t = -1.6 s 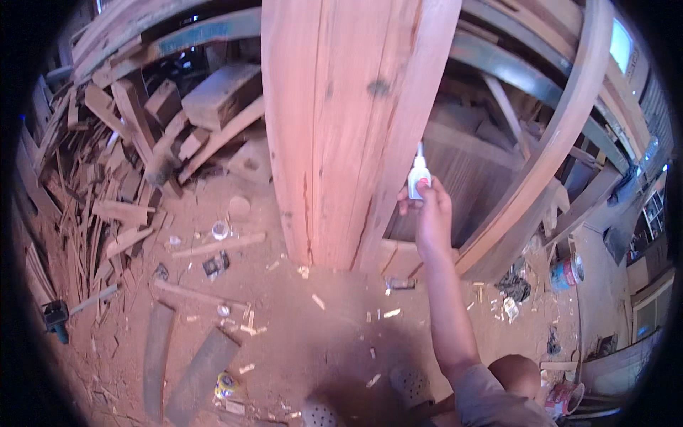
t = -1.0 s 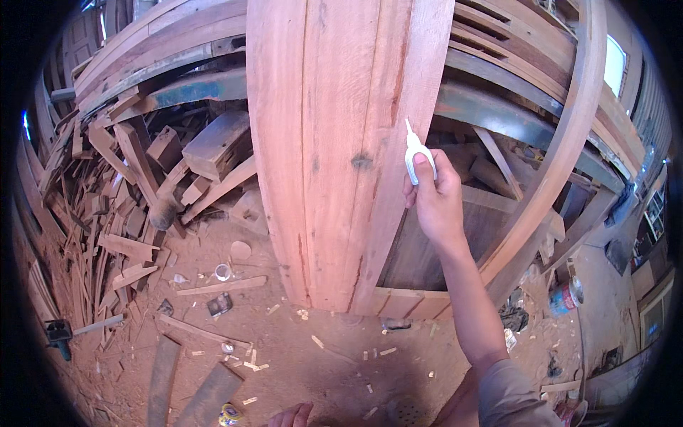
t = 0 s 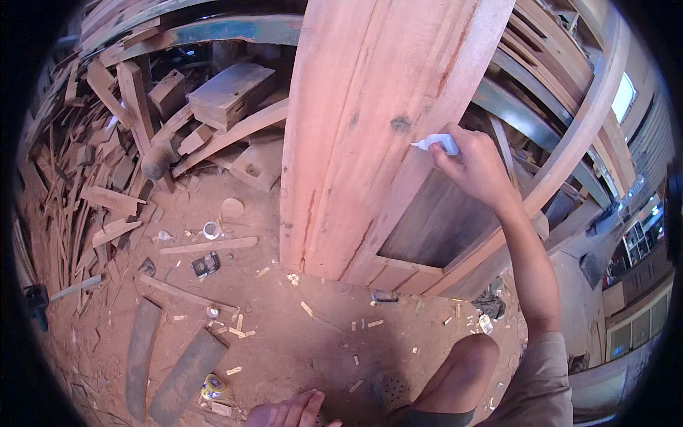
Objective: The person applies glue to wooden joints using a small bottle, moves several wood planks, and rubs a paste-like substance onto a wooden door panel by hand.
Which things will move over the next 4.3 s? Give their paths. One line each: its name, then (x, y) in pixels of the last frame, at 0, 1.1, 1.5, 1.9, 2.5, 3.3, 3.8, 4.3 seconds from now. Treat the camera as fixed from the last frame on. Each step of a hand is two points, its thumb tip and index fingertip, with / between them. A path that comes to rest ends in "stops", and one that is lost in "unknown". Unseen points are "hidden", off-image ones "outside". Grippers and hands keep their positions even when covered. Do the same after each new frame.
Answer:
small white glue bottle: (439, 143) (446, 127) (453, 118) (460, 105) (456, 111) (462, 99) (455, 109) (462, 99)
right hand: (437, 149)/(449, 149) (444, 133)/(458, 133) (451, 123)/(464, 124) (458, 111)/(471, 113) (453, 116)/(468, 116) (460, 103)/(473, 105) (453, 113)/(466, 114) (457, 102)/(472, 105)

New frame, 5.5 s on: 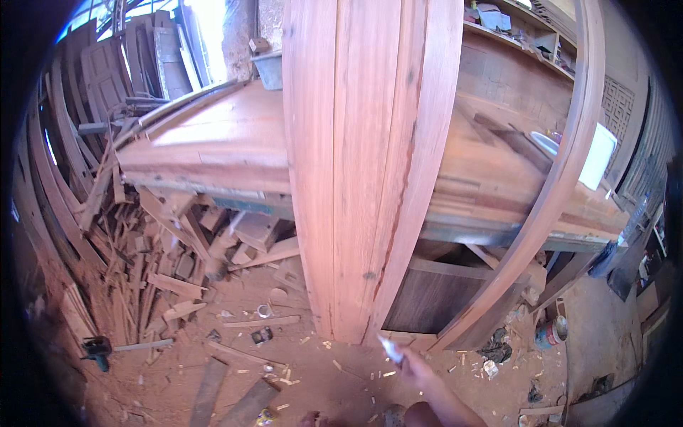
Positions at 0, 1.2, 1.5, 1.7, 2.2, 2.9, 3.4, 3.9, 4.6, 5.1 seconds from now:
small white glue bottle: (392, 350) outside (585, 402) (578, 388) (564, 299) (612, 307) (635, 281) (629, 297) (603, 322) (563, 260)
small white bottle cap: hidden (609, 192) (609, 192) (609, 192) (609, 192) (623, 207) (633, 221) (635, 268) hidden hidden
left hand: (325, 418)/(316, 410) outside/(544, 426) (594, 408)/(582, 404) (587, 390)/(573, 384) (572, 305)/(562, 304) (618, 303)/(611, 311) (640, 274)/(631, 284) (632, 295)/(625, 293) (609, 320)/(601, 314) (502, 386)/(489, 385)
right hand: (397, 349)/(391, 347) outside/(563, 421) (594, 403)/(584, 399) (596, 375)/(584, 372) (592, 282)/(592, 278) (597, 197)/(598, 190) (624, 232)/(619, 233) (623, 274)/(620, 276) (613, 332)/(608, 321) (568, 260)/(556, 268)

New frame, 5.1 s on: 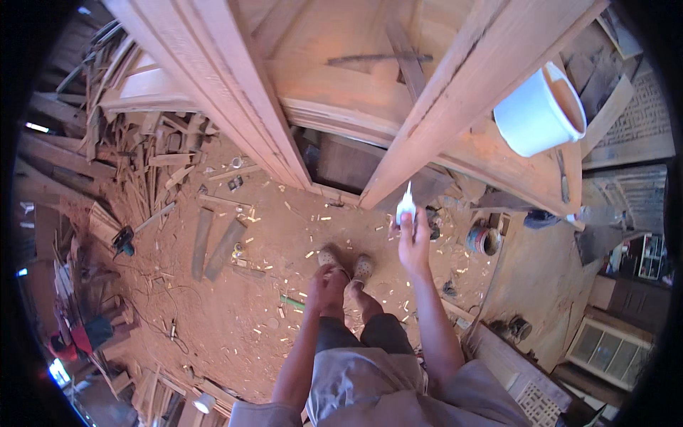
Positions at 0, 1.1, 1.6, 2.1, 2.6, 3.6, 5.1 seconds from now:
small white glue bottle: (407, 209) (406, 161) (417, 161) (418, 159) (414, 165) (408, 171) (403, 175)
left hand: (337, 271)/(334, 265) (307, 311)/(309, 312) (311, 313)/(313, 314) stops
right hand: (405, 213)/(400, 211) (407, 165)/(399, 162) (418, 160)/(410, 160) (420, 156)/(411, 156) (414, 162)/(409, 164) (408, 168)/(403, 171) (401, 174)/(398, 177)

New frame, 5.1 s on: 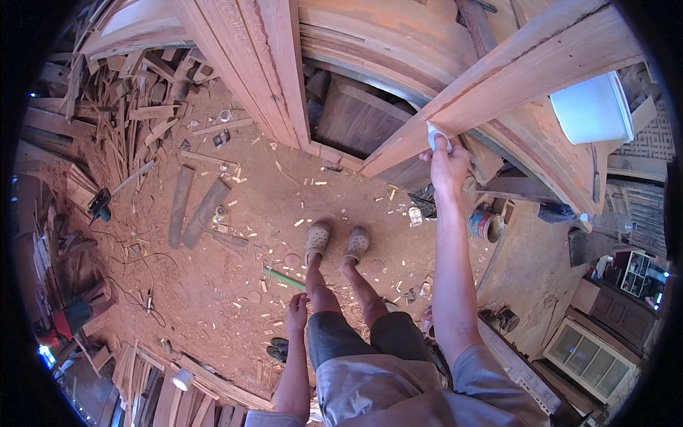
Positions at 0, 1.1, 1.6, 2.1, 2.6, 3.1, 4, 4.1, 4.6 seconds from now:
small white glue bottle: (438, 138) (422, 144) (418, 147) (419, 146) (419, 146) (414, 148) (411, 148) stops
right hand: (437, 135)/(430, 139) (422, 141)/(418, 145) (417, 144)/(413, 148) (420, 143)/(416, 146) (419, 143)/(416, 147) (414, 145)/(413, 147) (409, 145)/(409, 151) stops

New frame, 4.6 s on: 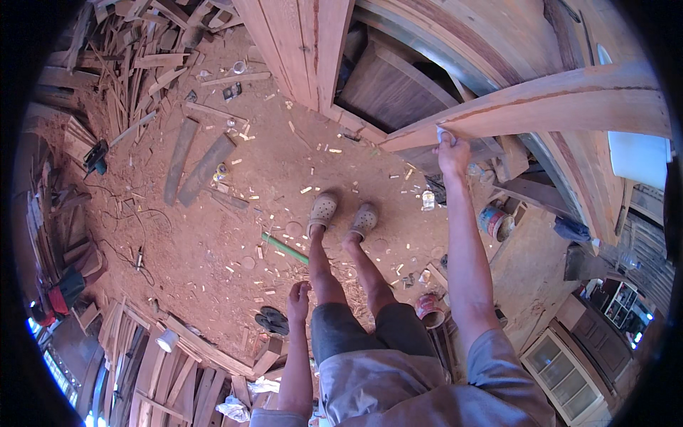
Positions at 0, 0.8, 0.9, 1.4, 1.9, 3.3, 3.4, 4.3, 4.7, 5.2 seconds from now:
small white glue bottle: (444, 135) (432, 138) (428, 138) (426, 139) (420, 142) (391, 284) (391, 293) (354, 355) (334, 418) (341, 404)
small white bottle cap: hidden hidden hidden hidden hidden (310, 333) (303, 325) (248, 413) (246, 386) (245, 376)
left hand: (303, 285)/(306, 283) (304, 286)/(306, 283) (304, 286)/(306, 284) (304, 286)/(306, 285) (303, 291)/(305, 288) (290, 310)/(317, 322) (287, 312)/(310, 319) outside/(268, 410) (257, 405)/(264, 381) (247, 386)/(264, 376)
right hand: (443, 131)/(442, 137) (432, 133)/(431, 141) (430, 134)/(429, 141) (424, 135)/(424, 142) (420, 140)/(422, 146) (405, 291)/(386, 278) (399, 300)/(379, 285) (362, 364)/(346, 348) (336, 425)/(325, 405) (341, 411)/(328, 391)

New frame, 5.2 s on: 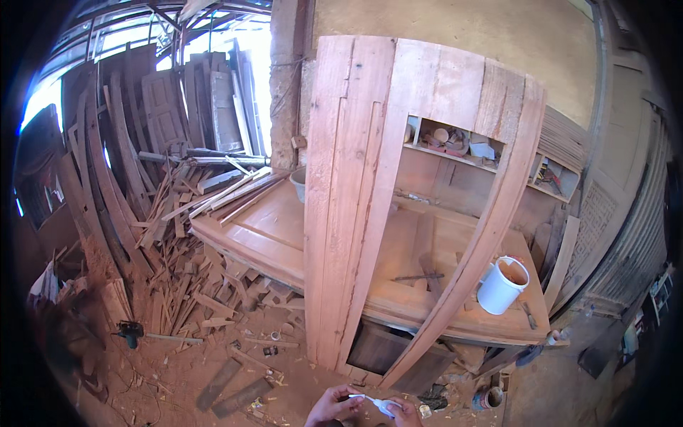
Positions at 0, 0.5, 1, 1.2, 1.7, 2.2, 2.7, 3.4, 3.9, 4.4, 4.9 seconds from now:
small white glue bottle: (386, 407) (388, 411) (430, 408) (469, 407) (523, 400) (523, 388) (520, 384) (506, 369) (497, 358) (538, 316) hidden
small white bottle cap: (356, 396) (370, 404) (420, 399) (464, 400) (526, 392) (524, 381) (518, 371) (508, 356) (493, 348) (540, 313) hidden
left hand: (357, 398)/(362, 396) (370, 411)/(373, 406) (418, 394)/(418, 393) (467, 393)/(470, 394) (527, 384)/(527, 386) (524, 374)/(522, 376) (522, 366)/(524, 367) (506, 345)/(507, 351) (493, 341)/(491, 337) (481, 342)/(479, 342) (475, 354)/(473, 354)
right hand: (386, 405)/(381, 405) (387, 408)/(382, 408) (427, 412)/(428, 400) (471, 404)/(469, 394) (522, 399)/(518, 395) (523, 389)/(524, 377) (516, 381)/(514, 370) (501, 367)/(504, 362) (498, 355)/(496, 355) (536, 313)/(539, 314) (535, 283)/(538, 280)

